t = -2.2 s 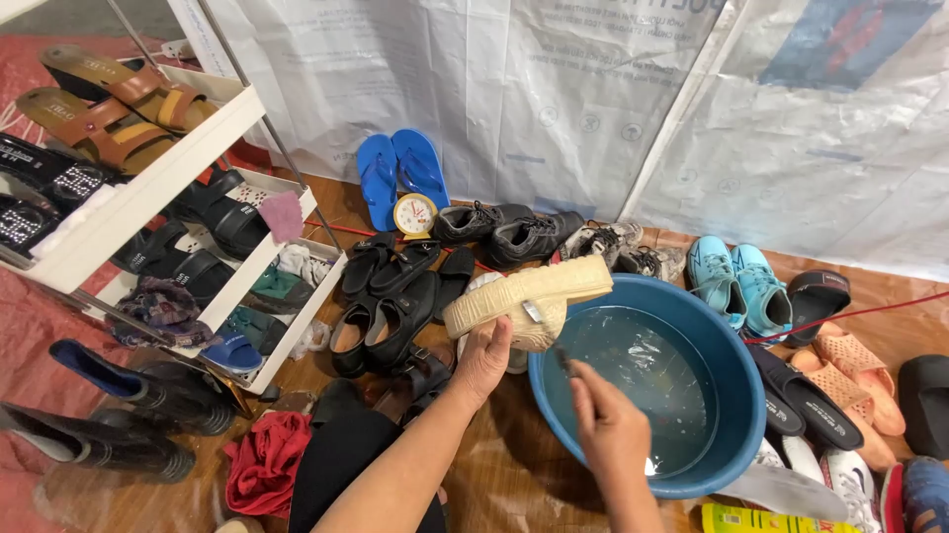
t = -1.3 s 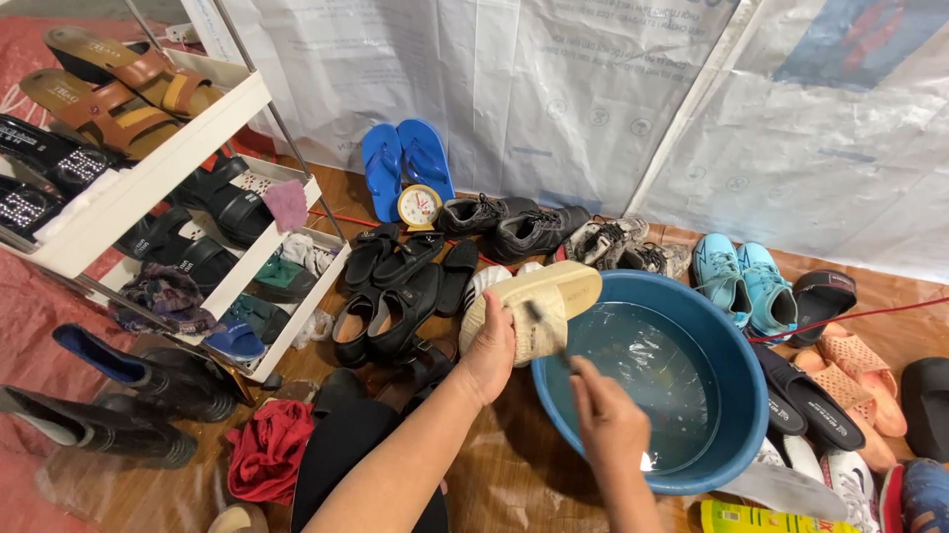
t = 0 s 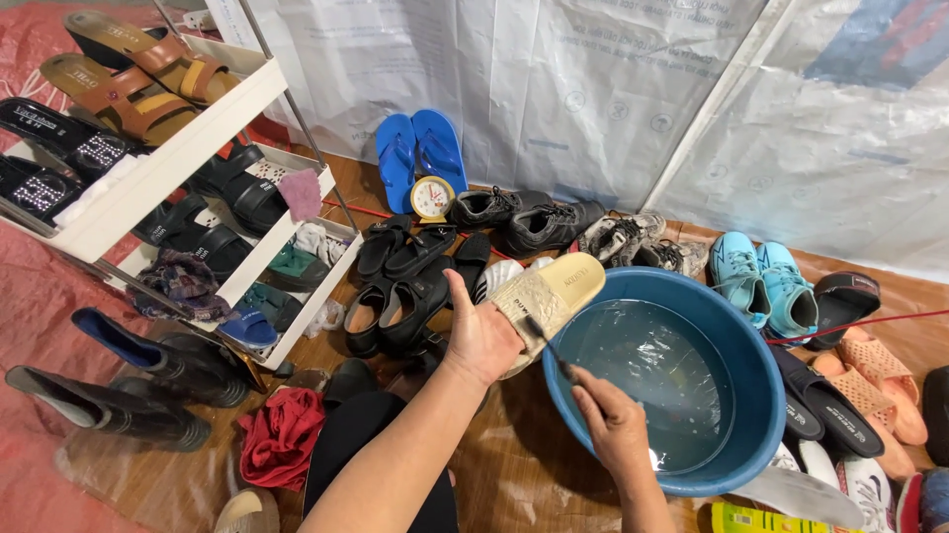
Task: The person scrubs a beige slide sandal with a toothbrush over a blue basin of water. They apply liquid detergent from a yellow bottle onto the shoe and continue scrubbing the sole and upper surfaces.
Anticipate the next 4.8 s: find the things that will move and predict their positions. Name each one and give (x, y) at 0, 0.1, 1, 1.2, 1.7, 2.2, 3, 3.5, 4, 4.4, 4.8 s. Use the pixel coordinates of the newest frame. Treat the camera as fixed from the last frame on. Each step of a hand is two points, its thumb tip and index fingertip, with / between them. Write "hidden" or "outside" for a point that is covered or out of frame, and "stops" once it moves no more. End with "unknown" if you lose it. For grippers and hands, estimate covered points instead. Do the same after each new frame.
beige slide sandal: (544, 303) (536, 302) (568, 306) (558, 294) (576, 310) (590, 326) (584, 327) (574, 325) (566, 324) (559, 319) (555, 317)
black toothbrush: (555, 352) (549, 356) (591, 342) (555, 370) (595, 354) (628, 346) (665, 338) (620, 334) (611, 345) (606, 346) (607, 338)
left hand: (445, 269)/(540, 272) (441, 269)/(532, 273) (452, 281)/(537, 287) (442, 279)/(524, 277) (459, 288)/(534, 294) (471, 293)/(548, 305) (572, 388)/(584, 354) (589, 399)/(585, 354) (592, 418)/(581, 365) (586, 418)/(586, 350) (587, 409)/(578, 349)
right hand: (577, 394)/(570, 371) (577, 393)/(571, 371) (589, 380)/(587, 361) (561, 402)/(558, 381) (595, 393)/(593, 374) (621, 385)/(626, 367) (675, 382)/(676, 364) (636, 382)/(634, 366) (633, 386)/(627, 373) (634, 387)/(626, 376) (627, 386)/(621, 371)

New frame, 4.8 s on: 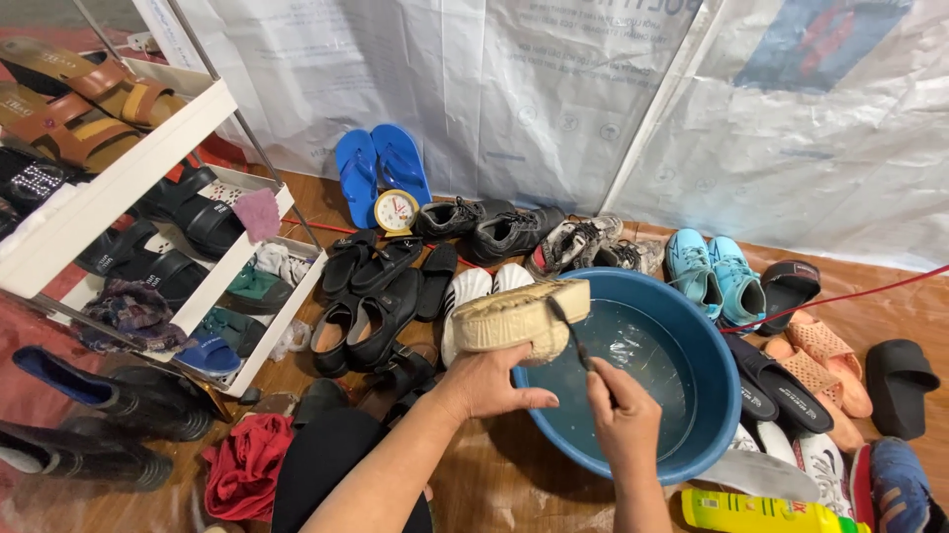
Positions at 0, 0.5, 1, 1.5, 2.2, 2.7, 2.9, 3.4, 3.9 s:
black toothbrush: (572, 335) (559, 333) (571, 329) (579, 328) (588, 329) (555, 334) (584, 328) (540, 341) (535, 342)
left hand: (555, 403)/(545, 346) (556, 379)/(550, 341) (536, 358)/(506, 357) (528, 352)/(505, 354) (516, 337)/(500, 350) (529, 356)/(507, 357) (526, 353)/(501, 353) (493, 317)/(518, 292) (449, 290)/(515, 279)
right hand: (594, 379)/(587, 365) (575, 376)/(571, 360) (585, 374)/(583, 357) (595, 371)/(593, 355) (603, 372)/(600, 358) (576, 377)/(569, 361) (599, 372)/(598, 359) (561, 379)/(559, 365) (557, 381)/(554, 367)

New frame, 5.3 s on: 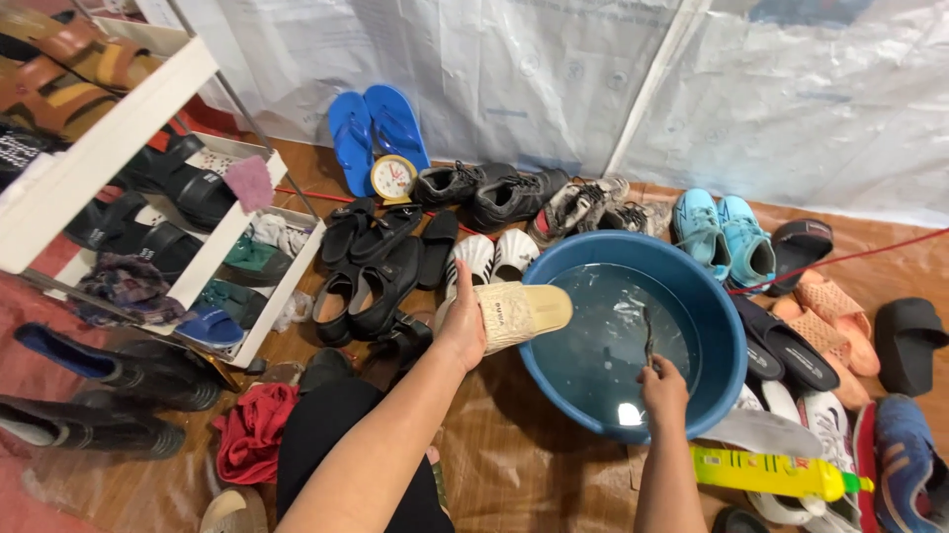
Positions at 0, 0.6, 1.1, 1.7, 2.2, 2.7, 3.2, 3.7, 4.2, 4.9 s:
beige slide sandal: (507, 314) (496, 303) (515, 300) (517, 302) (516, 294) (523, 299) (524, 301) (525, 300) (512, 293) (516, 286)
black toothbrush: (649, 336) (576, 321) (559, 319) (576, 313) (602, 311) (603, 304) (560, 309) (565, 304) (589, 308) (550, 323)
left hand: (457, 248)/(479, 279) (455, 246)/(491, 274) (453, 245)/(515, 268) (453, 248)/(513, 269) (441, 248)/(505, 262) (442, 250)/(510, 267) (451, 249)/(513, 269) (451, 250)/(511, 264) (434, 249)/(485, 256) (433, 251)/(483, 252)
right hand: (648, 368)/(653, 356) (589, 363)/(584, 338) (573, 348)/(572, 329) (590, 344)/(590, 326) (616, 343)/(616, 329) (616, 342)/(617, 323) (578, 344)/(574, 323) (578, 339)/(579, 317) (604, 345)/(602, 325) (576, 355)/(566, 335)

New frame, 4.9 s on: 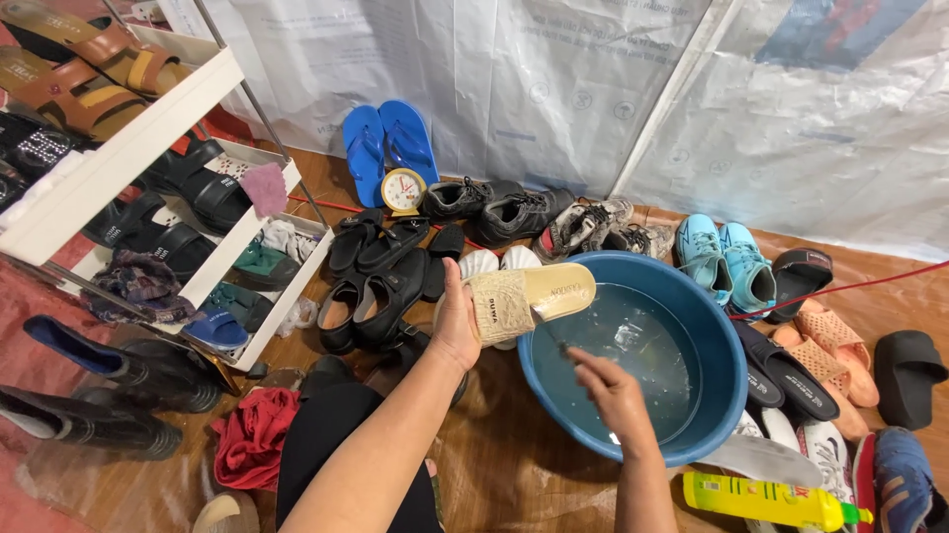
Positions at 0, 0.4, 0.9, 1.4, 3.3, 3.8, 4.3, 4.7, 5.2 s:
beige slide sandal: (523, 299) (534, 304) (553, 323) (540, 297) (537, 285) (522, 308) (555, 315) (573, 316) (590, 317)
black toothbrush: (555, 338) (559, 328) (563, 339) (567, 334) hidden outside (818, 528) (822, 530) (889, 316)
yellow detergent bottle: (768, 500) (768, 500) (768, 500) (768, 500) (768, 500) (768, 500) (787, 469) (797, 475) (909, 298)
left hand: (445, 261)/(492, 265) (451, 262)/(511, 273) (476, 266)/(538, 293) (456, 261)/(501, 264) (470, 242)/(495, 260) (436, 267)/(508, 285) (491, 257)/(546, 288) (513, 253)/(571, 288) (513, 252)/(580, 288)

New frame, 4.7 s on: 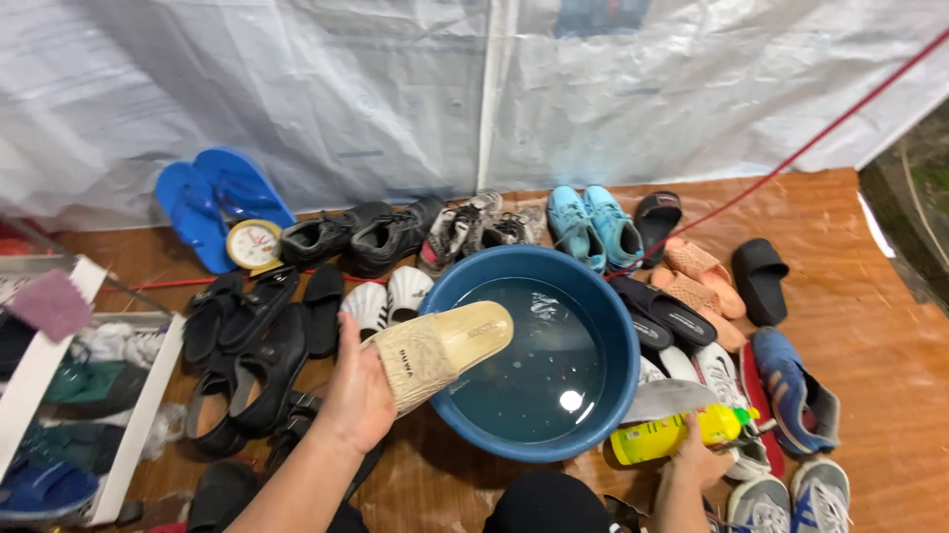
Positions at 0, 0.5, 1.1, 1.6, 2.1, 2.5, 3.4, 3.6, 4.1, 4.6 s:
beige slide sandal: (433, 352) (447, 351) (448, 353) (454, 361) (454, 364) (462, 364) (470, 360) (465, 357) (460, 357) (443, 368)
black toothbrush: (727, 446) (711, 255) (652, 316) (631, 313) (625, 359) (625, 371) (712, 436) (708, 434) (703, 429) (658, 334)
yellow detergent bottle: (678, 432) (688, 311) (597, 303) (566, 297) (618, 336) (630, 341) (685, 464) (681, 460) (664, 457) (616, 484)
left hand: (341, 312)/(428, 319) (337, 312)/(434, 319) (327, 313)/(434, 308) (327, 319)/(435, 314) (335, 319)/(440, 314) (346, 320)/(449, 315) (365, 314)/(458, 323) (355, 315)/(450, 322) (343, 318)/(439, 323) (322, 339)/(422, 337)
right hand: (692, 411)/(718, 442) (697, 344)/(732, 288) (708, 304)/(672, 238) (699, 286)/(650, 226) (669, 361)/(638, 281) (664, 369)/(635, 301) (688, 445)/(714, 470) (684, 445)/(708, 476) (688, 446)/(724, 476) (687, 382)/(676, 338)

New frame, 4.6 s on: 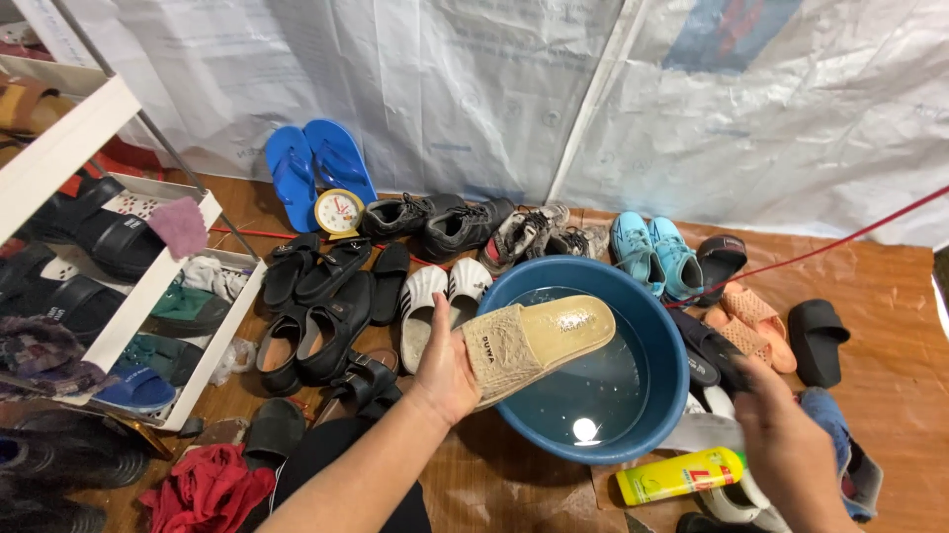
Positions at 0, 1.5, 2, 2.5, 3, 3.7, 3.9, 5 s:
black toothbrush: (722, 360) (609, 333) (557, 376) (594, 318) (570, 357) (594, 330) (562, 353) (599, 353)
left hand: (433, 294)/(508, 314) (432, 333)/(490, 319) (430, 333)/(494, 325) (430, 335)/(501, 328) (426, 334)/(492, 327) (435, 335)/(504, 329) (432, 335)/(502, 330) (432, 337)/(495, 327)
right hand: (745, 409)/(740, 367) (646, 400)/(623, 359) (615, 416)/(586, 379) (630, 375)/(607, 341) (622, 405)/(596, 368) (637, 378)/(616, 346) (626, 393)/(595, 361) (660, 384)/(630, 359)

